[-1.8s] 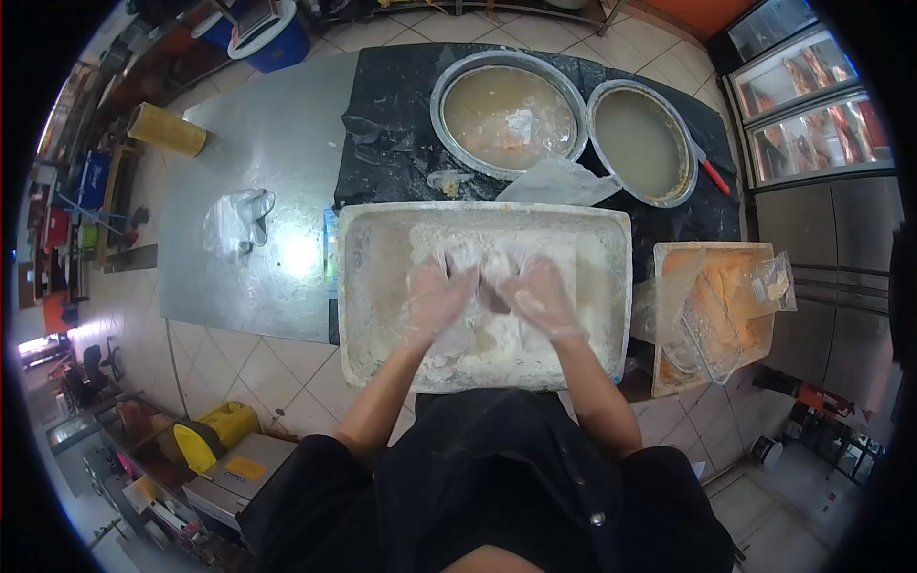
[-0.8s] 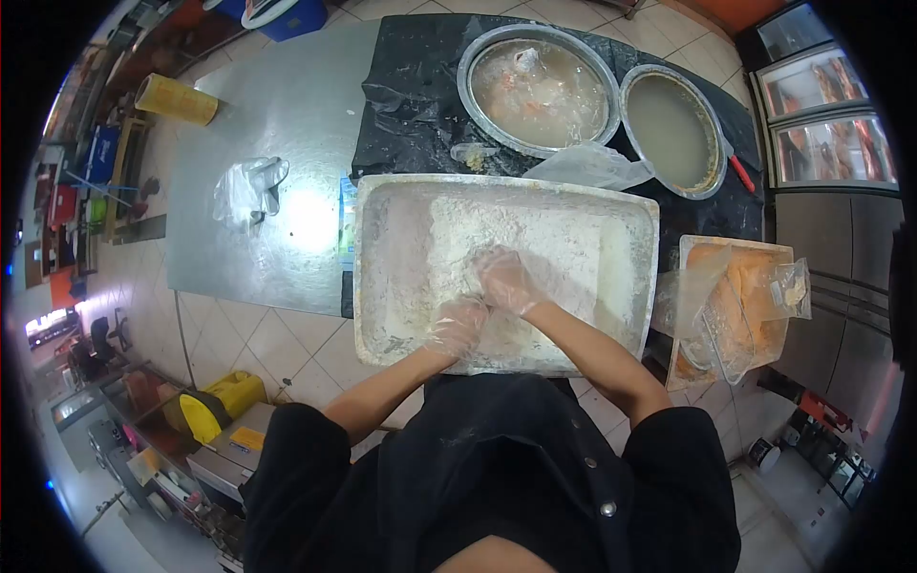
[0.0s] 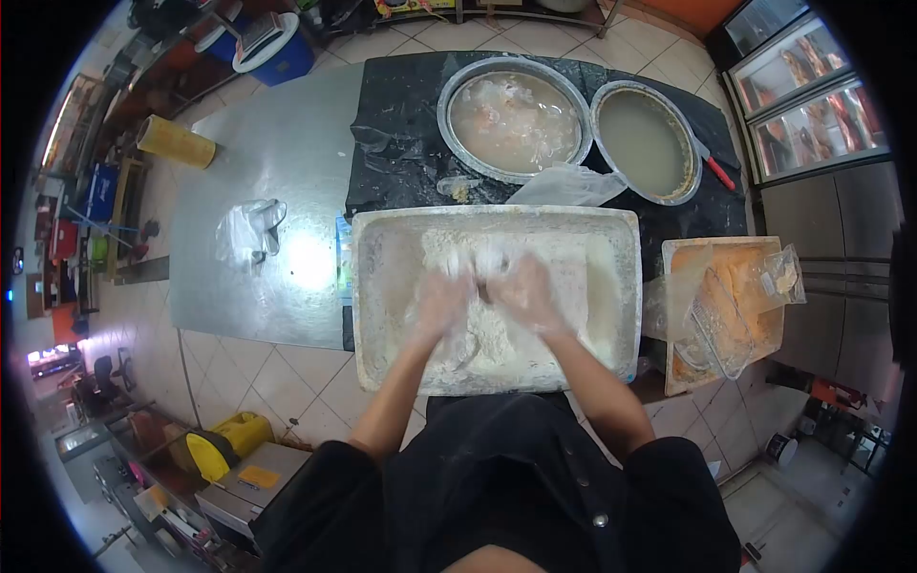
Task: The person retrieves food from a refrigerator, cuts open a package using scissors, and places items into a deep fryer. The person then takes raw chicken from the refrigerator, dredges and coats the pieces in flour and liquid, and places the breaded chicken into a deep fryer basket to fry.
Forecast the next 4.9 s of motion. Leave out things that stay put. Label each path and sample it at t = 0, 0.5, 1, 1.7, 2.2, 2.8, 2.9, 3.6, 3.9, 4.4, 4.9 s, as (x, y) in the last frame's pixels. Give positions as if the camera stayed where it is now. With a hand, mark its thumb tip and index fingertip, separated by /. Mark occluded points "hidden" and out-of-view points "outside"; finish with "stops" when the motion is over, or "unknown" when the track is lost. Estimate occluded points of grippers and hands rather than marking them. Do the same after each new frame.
round metal colander: (514, 119) (514, 119) (514, 119) (514, 119) (505, 117) (510, 121) (507, 121) (519, 117) (532, 114) (557, 69) (523, 65)
batch of raw chicken pieces: hidden hidden hidden hidden (506, 131) (509, 133) (504, 125) (518, 106) (538, 114) (549, 67) (524, 69)
floured chicken piece: (456, 266) (455, 164) hidden hidden hidden hidden hidden hidden hidden hidden hidden
floured chicken piece: (493, 265) (496, 150) (506, 153) hidden hidden hidden hidden hidden hidden hidden hidden
floured chicken piece: (458, 348) (458, 348) (470, 338) (499, 150) hidden hidden hidden hidden hidden hidden hidden
left hand: (470, 269)/(464, 280) (468, 169)/(458, 191) (474, 267)/(457, 232) (436, 329)/(416, 300) (394, 346)/(379, 325) (390, 349)/(384, 330) (403, 356)/(395, 338) (401, 349)/(385, 335) (402, 351)/(387, 339) (405, 349)/(386, 332) (403, 346)/(386, 328)
right hand: (479, 271)/(491, 276) (489, 131)/(496, 125) (465, 351)/(465, 335) (530, 165)/(542, 149) (483, 83)/(483, 76) (440, 113)/(433, 112) (447, 98)/(445, 97) (551, 68)/(547, 64) (589, 114)/(588, 114) (600, 145)/(596, 132) (541, 93)/(536, 85)

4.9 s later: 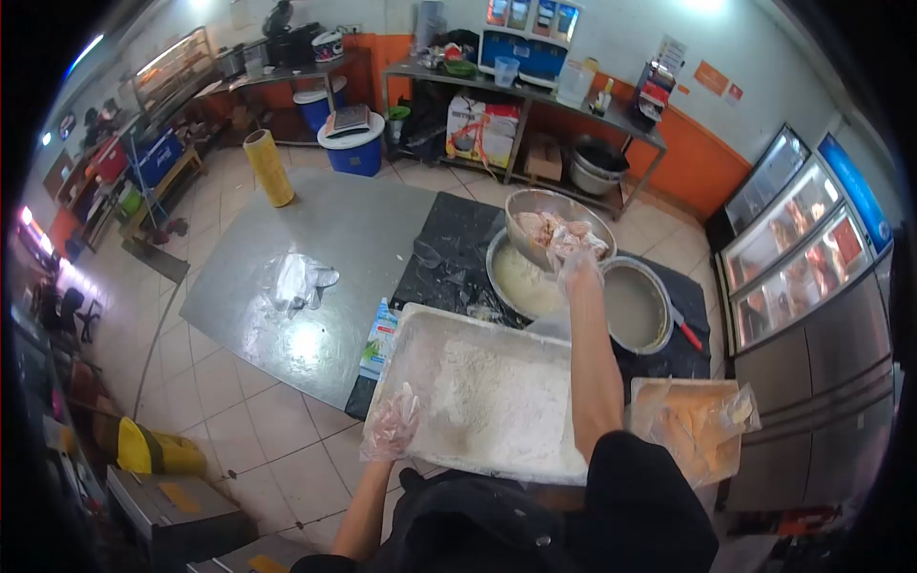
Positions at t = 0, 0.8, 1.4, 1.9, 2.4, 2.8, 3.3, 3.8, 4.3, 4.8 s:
round metal colander: (559, 232) (606, 177) (574, 236) (646, 150) (558, 267) (539, 295) (484, 392) (504, 393) (507, 401) (567, 258)
batch of raw chicken pieces: (559, 235) (612, 176) (578, 232) (564, 246) (551, 258) (540, 292) (480, 399) (460, 417) (448, 419) (481, 412)
left hand: (413, 414)/(405, 394) (422, 420)/(419, 402) (407, 414)/(412, 397) (415, 417)/(413, 399) (416, 415)/(415, 398) (414, 419)/(410, 401) (417, 416)/(416, 405) (410, 417)/(406, 404) (409, 388)/(403, 383) (450, 373)/(439, 375)
right hand: (566, 254)/(563, 248) (650, 198)/(642, 183) (597, 265)/(601, 264) (702, 189)/(692, 187) (581, 288)/(594, 293) (584, 265)/(592, 235) (460, 346)/(467, 330) (470, 344)/(476, 336) (496, 330)/(503, 322) (612, 228)/(616, 211)

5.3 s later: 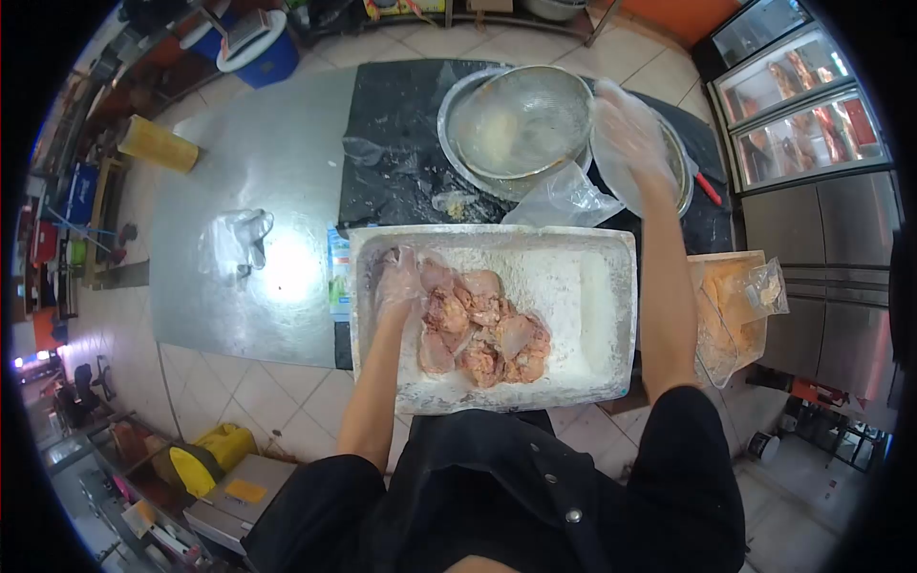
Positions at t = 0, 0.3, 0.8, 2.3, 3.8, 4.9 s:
batch of raw chicken pieces: (481, 327) (481, 327) (475, 325) (485, 336) (477, 338) (460, 327)
left hand: (412, 253)/(403, 259) (415, 269)/(409, 267) (418, 290)/(404, 282) (415, 302)/(415, 300) (453, 306)/(460, 313) (422, 334)/(424, 325)
right hand: (597, 109)/(599, 102) (561, 276)/(554, 275) (505, 278)/(500, 275) (537, 306)/(530, 292) (497, 285)/(495, 275) (541, 329)/(538, 314)

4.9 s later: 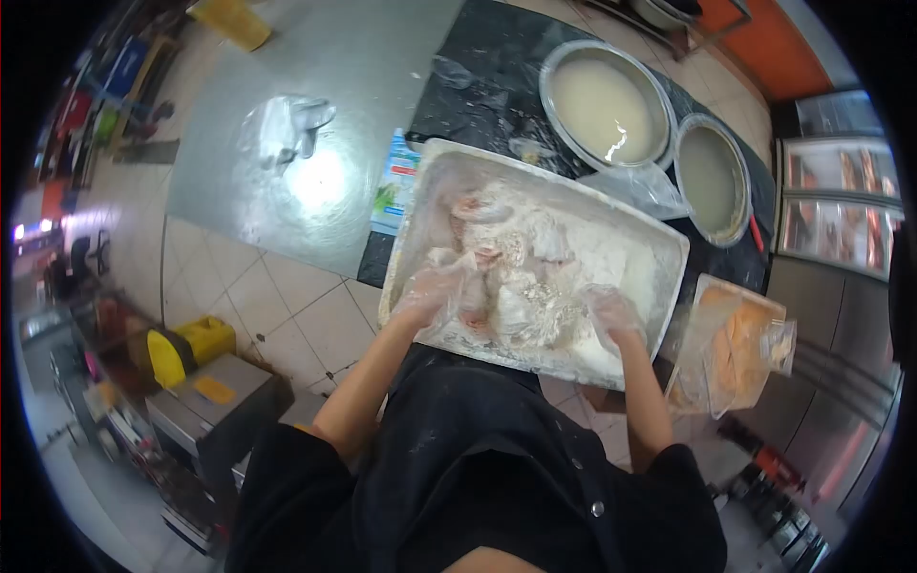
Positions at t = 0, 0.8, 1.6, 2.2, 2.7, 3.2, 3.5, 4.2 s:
batch of raw chicken pieces: (504, 272) (513, 246) (505, 264) (509, 270) (502, 270) (507, 262) (504, 264) (512, 286)
left hand: (475, 264)/(476, 258) (525, 226)/(495, 189) (497, 249)/(495, 220) (510, 206)/(496, 190) (482, 190)/(474, 211) (529, 260)/(512, 233) (498, 202)/(469, 190) (477, 234)/(459, 233)
right hand: (580, 301)/(580, 286) (538, 261)/(538, 244) (560, 276)/(553, 261) (594, 244)/(579, 238) (531, 227)/(525, 211) (532, 261)/(526, 257) (590, 248)/(588, 237) (590, 279)/(590, 278)

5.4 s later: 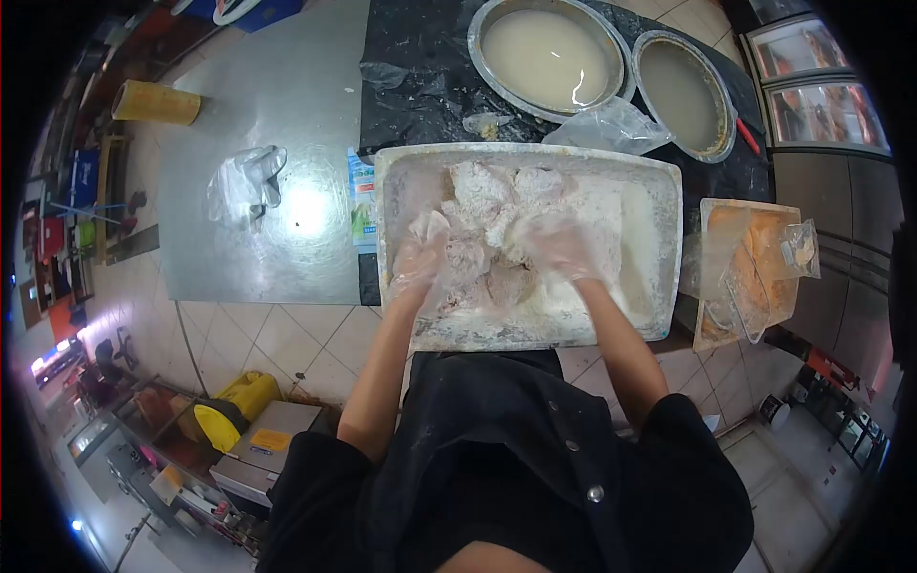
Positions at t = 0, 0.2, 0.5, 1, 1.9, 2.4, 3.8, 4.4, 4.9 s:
white rectangular flour tub: (526, 246) (526, 246) (526, 246) (526, 246) (530, 247) (520, 272) outside outside outside
batch of raw chicken pieces: (494, 236) (500, 236) (492, 242) (490, 244) outside stops
left hand: (444, 230)/(429, 228) (461, 189)/(440, 190) (486, 183)/(485, 186) (495, 249)/(487, 223) (364, 263)/(364, 265) (365, 351)/(362, 323) (781, 542)/(770, 529) (703, 562)/(690, 548) outside/(681, 572)
right hand: (531, 231)/(535, 221) (575, 181)/(573, 172) (501, 188)/(489, 181) (572, 231)/(572, 215) (685, 272)/(694, 267) (583, 232)/(587, 230) outside outside outside

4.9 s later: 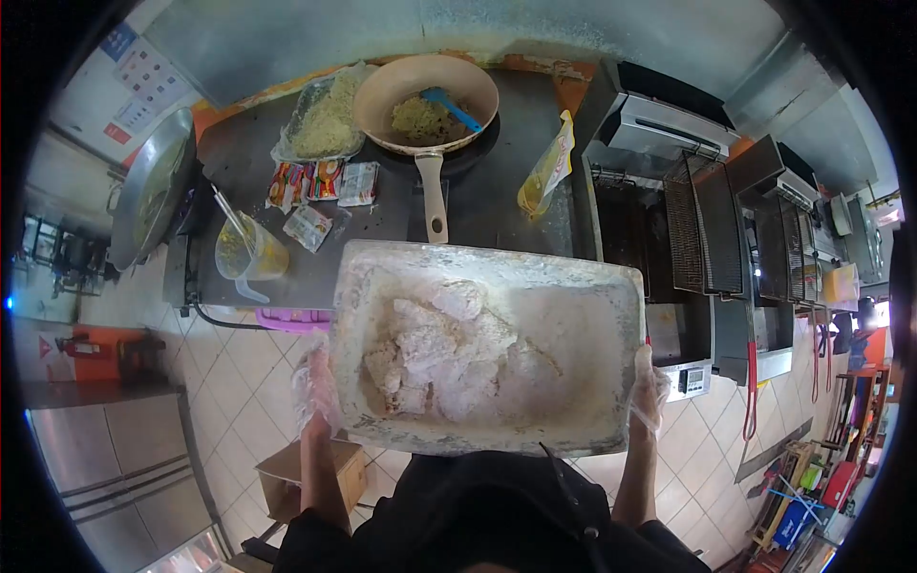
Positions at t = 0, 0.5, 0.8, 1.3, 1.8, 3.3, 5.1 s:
white rectangular flour tub: (487, 348) (518, 326) stops
floured chicken piece: hidden hidden hidden hidden (418, 296) (752, 213) (752, 213)
floured chicken piece: hidden hidden hidden (536, 341) (527, 356) (726, 227) (707, 220)
left hand: (317, 342)/(337, 346) (367, 285)/(371, 303) (367, 295)/(365, 292) (416, 298)/(401, 283) (424, 316)/(423, 298) (595, 306)/(598, 259) (479, 280)/(483, 256)
right hand: (648, 346)/(634, 380) (665, 361)/(647, 387) (653, 368)/(643, 389) (529, 352)/(552, 336) (528, 374)/(538, 358) (739, 239)/(736, 228) (699, 287)/(707, 294)

